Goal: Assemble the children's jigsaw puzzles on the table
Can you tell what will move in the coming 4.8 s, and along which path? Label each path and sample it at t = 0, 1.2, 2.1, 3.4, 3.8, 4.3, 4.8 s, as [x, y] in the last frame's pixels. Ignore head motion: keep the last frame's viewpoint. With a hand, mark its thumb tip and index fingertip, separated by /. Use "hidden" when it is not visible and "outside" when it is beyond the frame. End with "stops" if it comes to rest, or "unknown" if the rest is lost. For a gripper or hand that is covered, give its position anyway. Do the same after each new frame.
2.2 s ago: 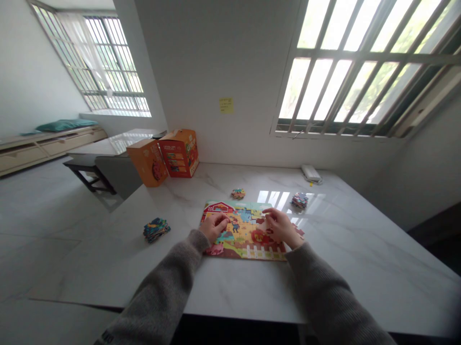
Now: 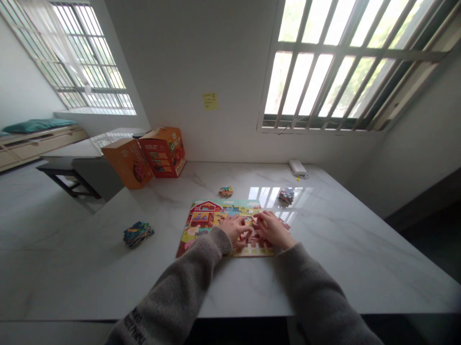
teal and yellow puzzle piece: [226, 191] [226, 191] [225, 190] [212, 205] [217, 208] [236, 202] [221, 216]
left hand: [245, 241]/[248, 236] [242, 232]/[244, 229] [200, 211]/[202, 211] [208, 208]/[206, 216] [207, 206]/[209, 213] [194, 201]/[194, 202] [200, 217]/[208, 219]
right hand: [259, 223]/[254, 219] [255, 229]/[251, 225] [227, 193]/[227, 191] [218, 207]/[215, 202] [222, 211]/[221, 206] [241, 203]/[240, 199] [228, 216]/[224, 213]

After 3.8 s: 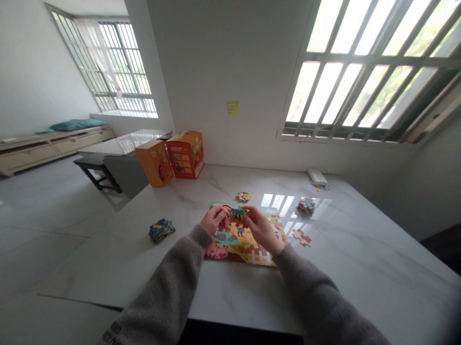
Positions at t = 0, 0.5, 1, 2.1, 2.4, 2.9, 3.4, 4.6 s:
teal and yellow puzzle piece: [238, 213] [256, 209] [239, 221] [238, 224] [238, 227] [237, 234] [231, 237] [235, 236]
left hand: [228, 210]/[229, 217] [215, 204]/[215, 205] [219, 220]/[226, 223] [222, 225]/[228, 226] [222, 225]/[228, 227] [224, 224]/[228, 227] [233, 239]/[235, 232] [217, 214]/[219, 215]
right hand: [243, 216]/[241, 211] [261, 210]/[259, 206] [247, 222]/[243, 218] [238, 233]/[236, 222] [246, 228]/[238, 223] [244, 233]/[236, 229] [238, 243]/[236, 238] [246, 200]/[245, 194]

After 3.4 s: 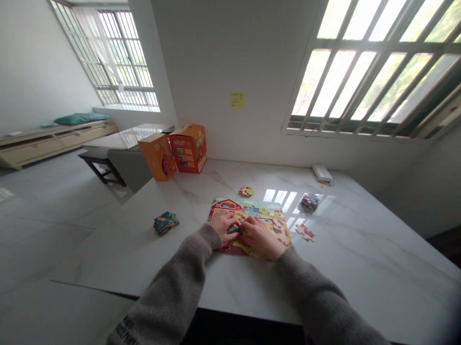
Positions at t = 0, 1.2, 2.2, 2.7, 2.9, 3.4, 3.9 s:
green and brown puzzle piece: [246, 191] [246, 191] [238, 218] [245, 214] [244, 214] [248, 223] [255, 229]
left hand: [236, 233]/[238, 226] [220, 208]/[223, 209] [236, 210]/[238, 211] [241, 216]/[240, 211] [241, 215]/[239, 210] [244, 223]/[246, 216] [251, 232]/[257, 224]
right hand: [241, 237]/[240, 231] [249, 195]/[248, 189] [245, 215]/[243, 204] [256, 213]/[256, 212] [278, 204]/[276, 201] [273, 212]/[268, 208] [261, 223]/[255, 221]

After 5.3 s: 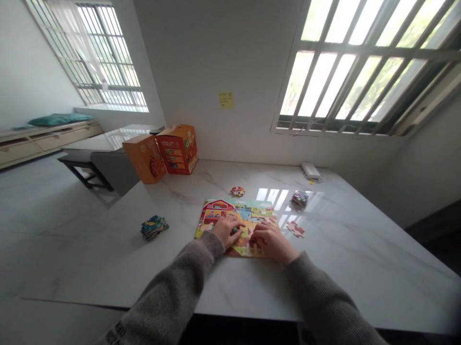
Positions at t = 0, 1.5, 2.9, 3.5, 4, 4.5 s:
red and white puzzle piece: [238, 191] [238, 190] [230, 207] [235, 218] [232, 221] [232, 222]
left hand: [241, 230]/[245, 228] [225, 216]/[229, 216] [222, 203]/[223, 204] [217, 206]/[218, 208] [217, 221]/[224, 224] [219, 222]/[225, 222]
right hand: [258, 237]/[252, 245] [238, 194]/[237, 191] [225, 208]/[221, 195] [238, 226]/[234, 220] stops

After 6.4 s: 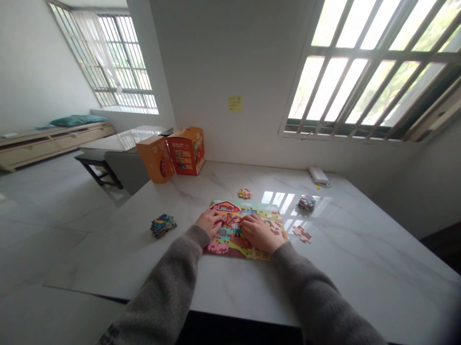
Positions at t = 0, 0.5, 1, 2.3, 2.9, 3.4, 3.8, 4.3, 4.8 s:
yellow and pink puzzle piece: [245, 193] [243, 192] [243, 191] [251, 222] stops
left hand: [221, 223]/[225, 223] [219, 217]/[223, 216] [218, 213]/[222, 213] [237, 229]/[243, 226] [243, 236]/[249, 227] [244, 239]/[252, 229] [239, 232]/[245, 227] [229, 222]/[233, 221] [226, 218]/[230, 218]
right hand: [242, 229]/[238, 231] [248, 197]/[246, 195] [246, 194]/[248, 192] [257, 226]/[255, 221] [256, 228]/[251, 225] [268, 217]/[262, 214] [265, 218]/[260, 216] [249, 197]/[246, 194] [247, 198]/[247, 193]

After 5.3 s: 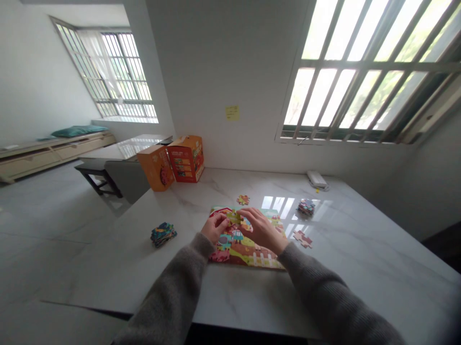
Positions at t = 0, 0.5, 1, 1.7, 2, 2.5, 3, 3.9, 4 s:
yellow-green puzzle piece: [233, 218] [235, 221] [242, 226] [249, 228] [249, 230] [261, 222] [256, 223] [262, 225] [261, 225]
left hand: [231, 219]/[228, 223] [232, 220]/[228, 225] [238, 225]/[234, 229] [244, 232]/[243, 230] [245, 237]/[244, 224] [234, 225]/[235, 218] [235, 236]/[239, 231] [239, 234]/[242, 230] [245, 233]/[247, 225]
right hand: [240, 227]/[235, 214] [278, 212]/[274, 207] [280, 216]/[276, 210] [258, 228]/[253, 225] [256, 231]/[251, 226] [259, 227]/[259, 218] [253, 225]/[251, 221] [264, 220]/[257, 220] [263, 221]/[257, 223]

